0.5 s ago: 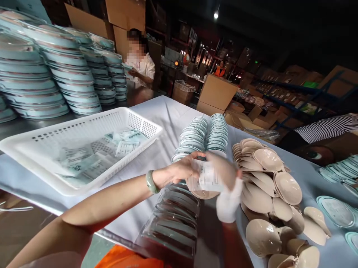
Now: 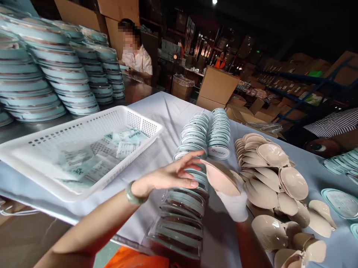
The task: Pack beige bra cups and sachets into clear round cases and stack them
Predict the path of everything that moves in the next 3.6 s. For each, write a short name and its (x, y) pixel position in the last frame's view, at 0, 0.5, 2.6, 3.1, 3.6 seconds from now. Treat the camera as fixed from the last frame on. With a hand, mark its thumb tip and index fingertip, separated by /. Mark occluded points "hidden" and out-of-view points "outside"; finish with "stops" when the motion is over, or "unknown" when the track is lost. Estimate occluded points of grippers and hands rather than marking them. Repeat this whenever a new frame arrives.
beige bra cup pair: (205, 180) (193, 184) hidden hidden hidden
beige bra cup pair: hidden hidden hidden (203, 186) (200, 160)
left hand: (199, 188)/(207, 158) (190, 192)/(190, 175) (152, 130)/(147, 136) (201, 181)/(200, 163) (188, 158)/(185, 152)

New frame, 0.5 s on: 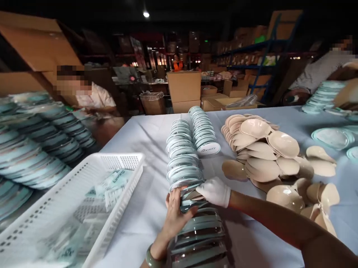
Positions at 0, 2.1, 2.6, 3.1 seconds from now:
beige bra cup pair: hidden hidden (196, 200) (191, 167)
left hand: (193, 206)/(187, 188) (110, 175)/(113, 181) (191, 195)/(186, 175) (177, 173)/(173, 168)

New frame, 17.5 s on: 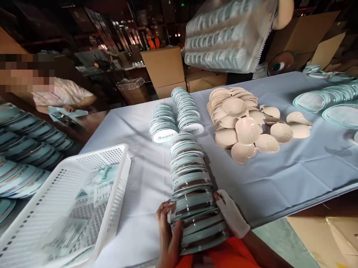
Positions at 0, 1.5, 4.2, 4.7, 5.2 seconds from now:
stack of clear round cases: (192, 194) (195, 197) outside (21, 115) outside
left hand: (174, 221)/(173, 209) (197, 223)/(192, 199) outside/(4, 127) (41, 141)/(58, 139) unknown
right hand: (217, 195)/(217, 199) (222, 209)/(216, 211) unknown

